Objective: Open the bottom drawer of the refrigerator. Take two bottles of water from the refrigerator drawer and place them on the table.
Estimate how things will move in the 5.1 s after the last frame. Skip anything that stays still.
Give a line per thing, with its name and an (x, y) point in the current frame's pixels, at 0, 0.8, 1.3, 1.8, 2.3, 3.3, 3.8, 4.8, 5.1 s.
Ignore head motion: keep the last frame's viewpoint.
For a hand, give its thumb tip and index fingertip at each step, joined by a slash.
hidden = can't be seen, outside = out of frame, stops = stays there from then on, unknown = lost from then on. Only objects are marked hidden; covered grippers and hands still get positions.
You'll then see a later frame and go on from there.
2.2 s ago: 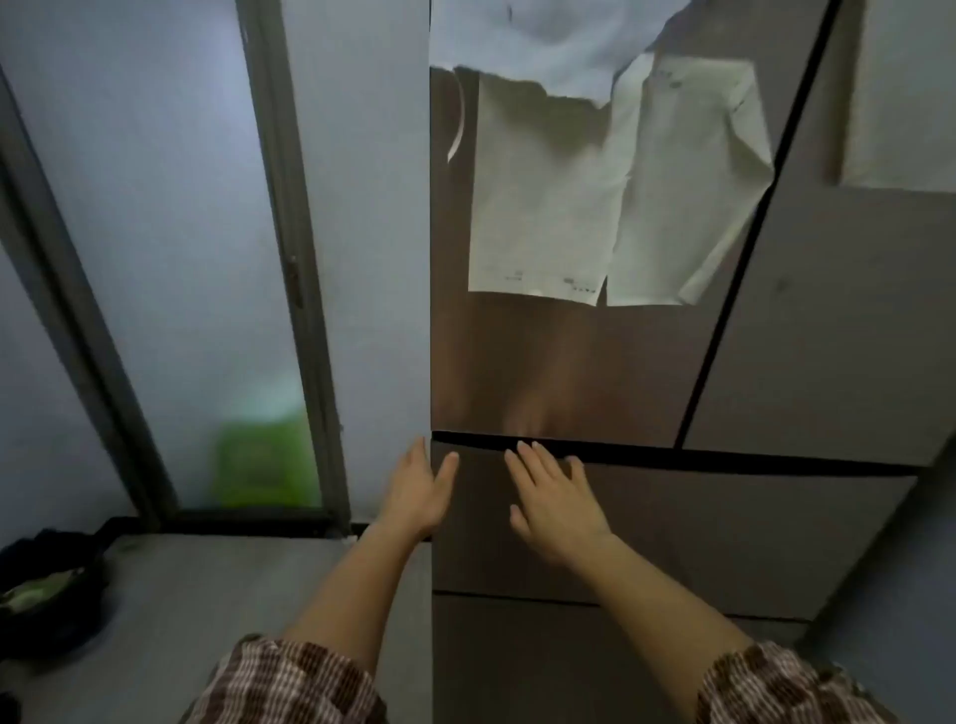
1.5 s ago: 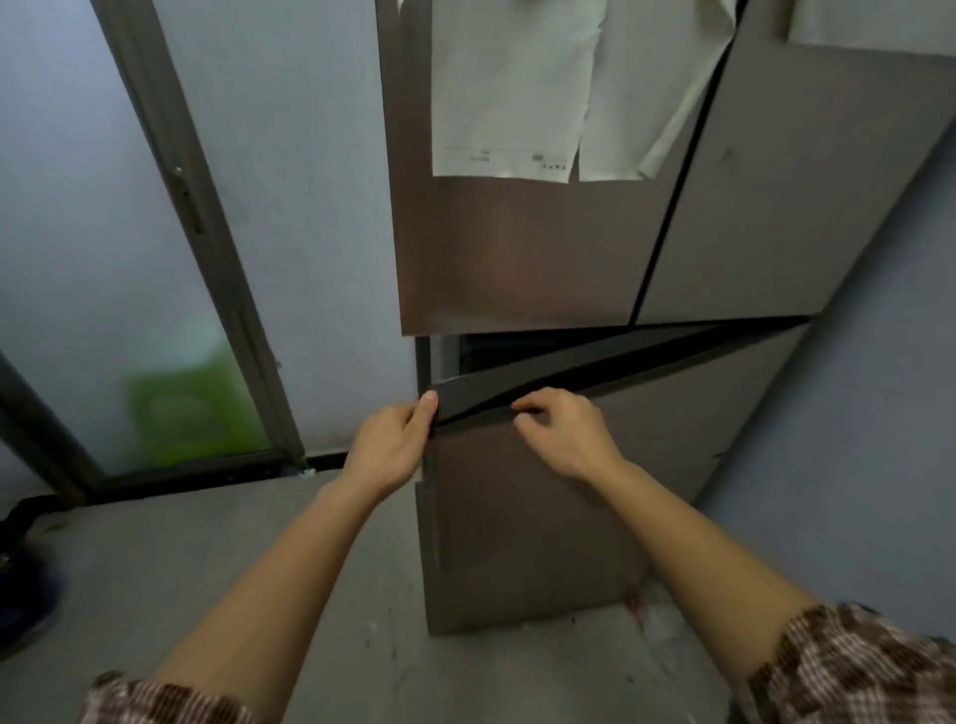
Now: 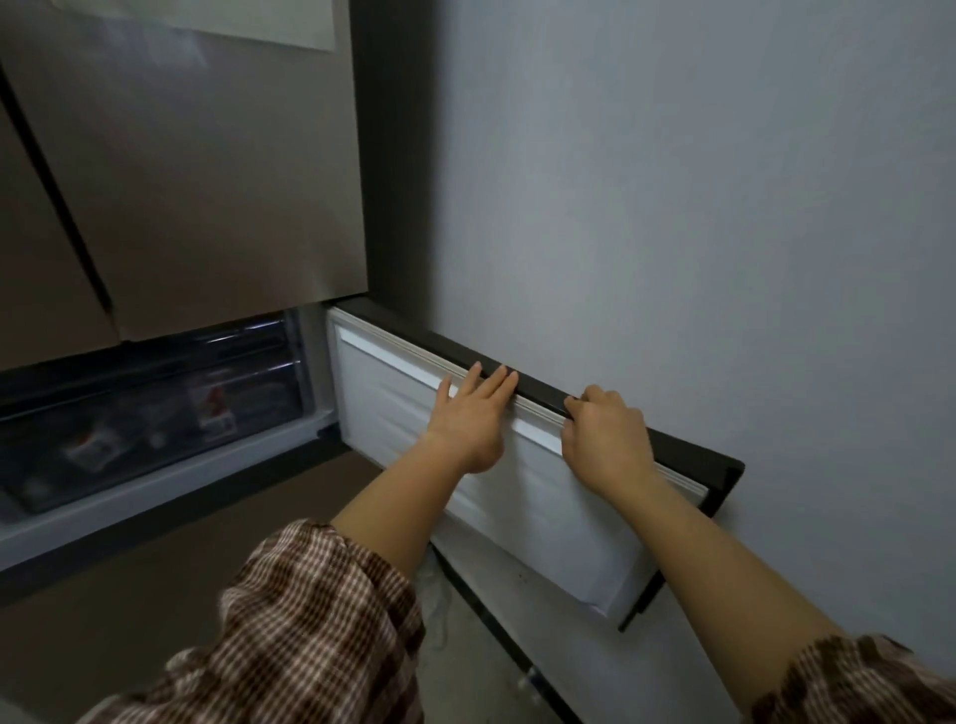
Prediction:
refrigerator compartment door: (515, 470) (445, 402) stops
clear plastic drawer: (157, 425) (157, 425) (157, 425) (157, 424) (167, 450) stops
water bottle with red label: hidden hidden hidden hidden (50, 430) (50, 430) (107, 450) (123, 437) (36, 446)
water bottle with red label: hidden hidden hidden hidden (147, 375) (147, 375) (174, 393) (184, 377) (125, 377)
left hand: (488, 421)/(515, 364) (75, 442)/(67, 423) (76, 411)/(78, 406) (67, 409)/(99, 415) (68, 465)/(103, 467) (112, 444)/(124, 446) (125, 498)/(148, 489) (162, 432)/(158, 430) (72, 428)/(57, 406)
right hand: (574, 415)/(571, 405) (153, 410)/(173, 401) (169, 385)/(166, 385) (180, 380)/(182, 385) (195, 430)/(198, 436) (187, 401)/(183, 399) (202, 426)/(182, 406) (212, 414)/(194, 383) (153, 399)/(152, 373)

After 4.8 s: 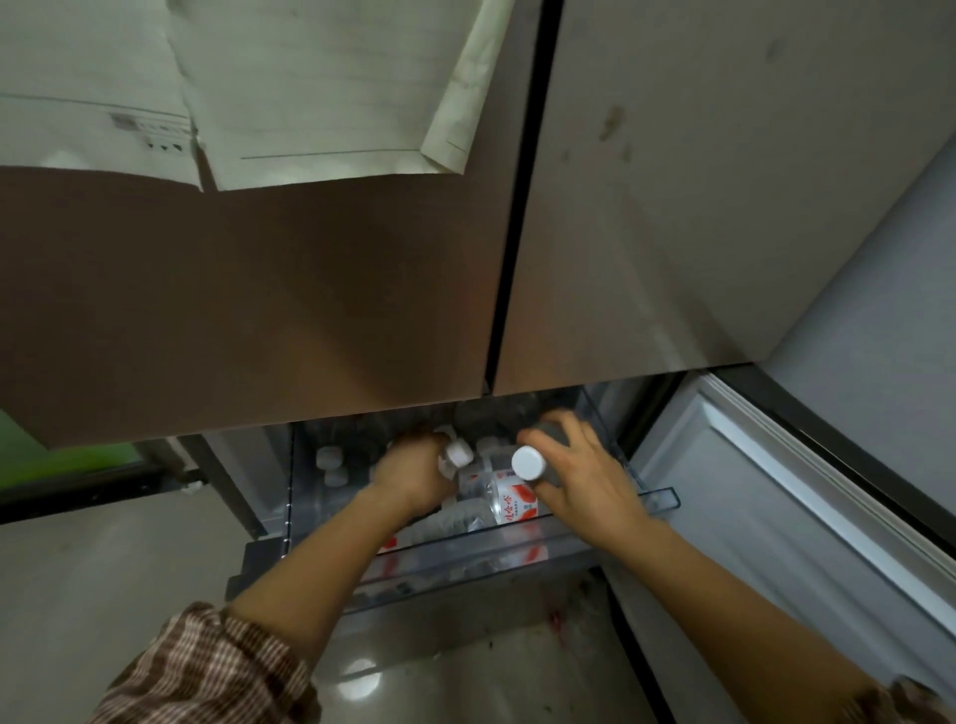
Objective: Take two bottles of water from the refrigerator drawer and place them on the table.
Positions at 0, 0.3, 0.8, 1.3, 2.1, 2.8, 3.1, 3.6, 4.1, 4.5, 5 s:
water bottle with red label: (426, 470) (380, 514) outside hidden hidden hidden hidden hidden hidden hidden hidden
water bottle with red label: (547, 467) (526, 494) outside hidden hidden hidden hidden hidden hidden hidden hidden
left hand: (459, 471)/(450, 460) (411, 491)/(395, 449) outside unknown
right hand: (528, 483)/(519, 439) (504, 483)/(504, 442) outside unknown

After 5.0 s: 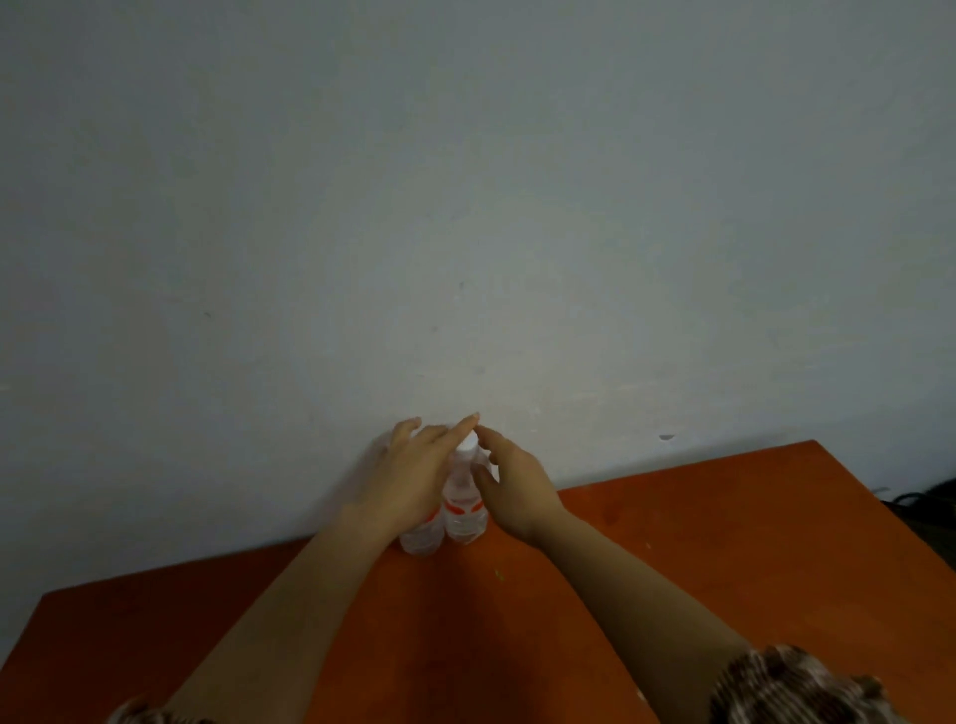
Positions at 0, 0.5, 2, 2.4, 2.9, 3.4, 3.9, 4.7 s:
water bottle with red label: (420, 515) (410, 492) (405, 490) (403, 489) (402, 491) (419, 502) (419, 502) hidden
left hand: (442, 458)/(473, 403) (414, 453)/(405, 445) (403, 451)/(395, 415) (400, 450)/(393, 414) (397, 454)/(383, 412) (405, 459)/(392, 409) outside unknown
right hand: (474, 456)/(473, 418) (450, 441)/(457, 420) (447, 418)/(480, 433) (430, 424)/(452, 403) (435, 443)/(456, 412) (461, 460)/(479, 415) outside unknown

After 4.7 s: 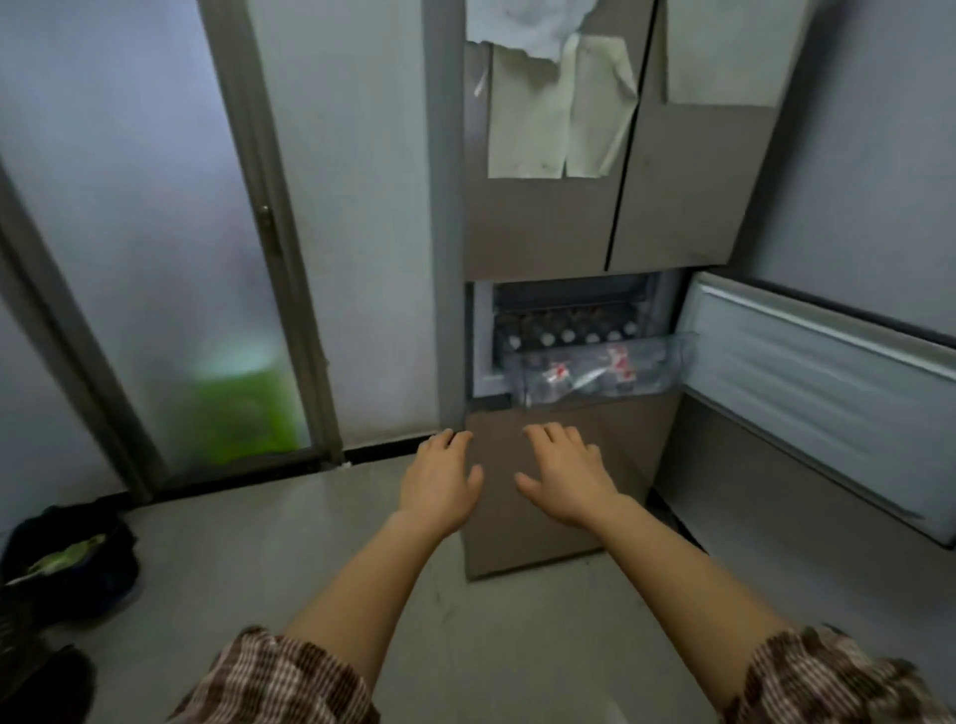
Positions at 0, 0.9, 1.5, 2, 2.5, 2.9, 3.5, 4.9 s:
water bottle with red label: hidden (575, 351) (568, 367) (559, 370) (566, 340) (564, 328) (463, 325) hidden
water bottle with red label: hidden (619, 333) (608, 351) (597, 335) (599, 330) (583, 320) (490, 319) hidden
left hand: (478, 462)/(466, 428) (556, 353)/(554, 356) (559, 374)/(551, 378) (540, 369)/(540, 362) (558, 342)/(549, 332) (562, 324)/(547, 316) (455, 325)/(435, 317) unknown
right hand: (515, 470)/(525, 427) (601, 330)/(593, 328) (608, 356)/(587, 343) (593, 338)/(590, 323) (602, 334)/(586, 317) (583, 328)/(568, 306) (484, 348)/(472, 304) unknown

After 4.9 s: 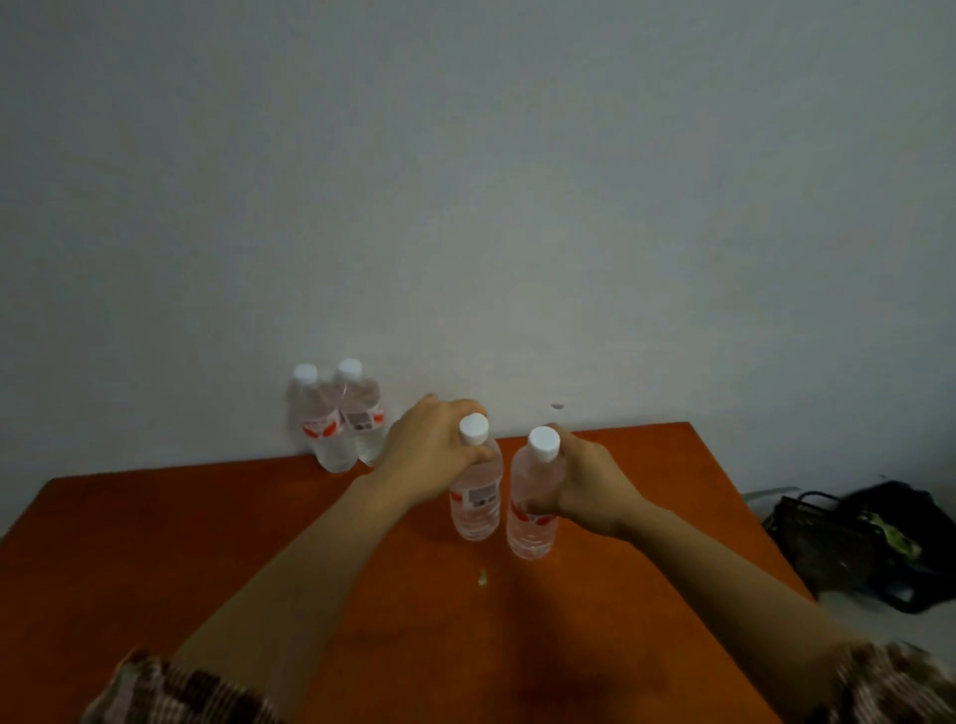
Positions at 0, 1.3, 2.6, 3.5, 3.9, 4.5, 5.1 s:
water bottle with red label: (475, 481) (397, 403) hidden hidden hidden hidden hidden
water bottle with red label: (535, 494) (441, 410) hidden hidden hidden hidden hidden
left hand: (494, 453)/(482, 435) (400, 369)/(403, 337) unknown
right hand: (522, 504)/(528, 451) (428, 412)/(451, 373) unknown

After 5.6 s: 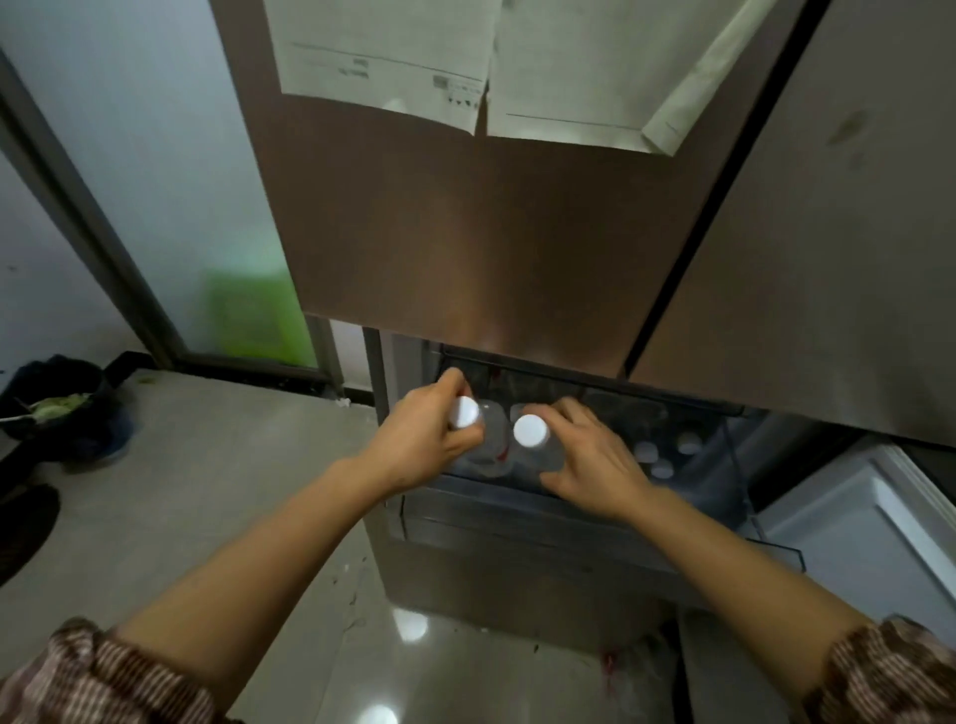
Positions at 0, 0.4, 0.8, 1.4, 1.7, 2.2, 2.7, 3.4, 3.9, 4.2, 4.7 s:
water bottle with red label: (484, 436) (178, 527) outside hidden hidden hidden hidden hidden hidden hidden hidden
water bottle with red label: (544, 448) (374, 461) outside hidden hidden hidden hidden hidden hidden hidden hidden
left hand: (484, 421)/(467, 406) (182, 475)/(141, 473) outside unknown
right hand: (538, 466)/(521, 407) (336, 510)/(330, 414) outside unknown

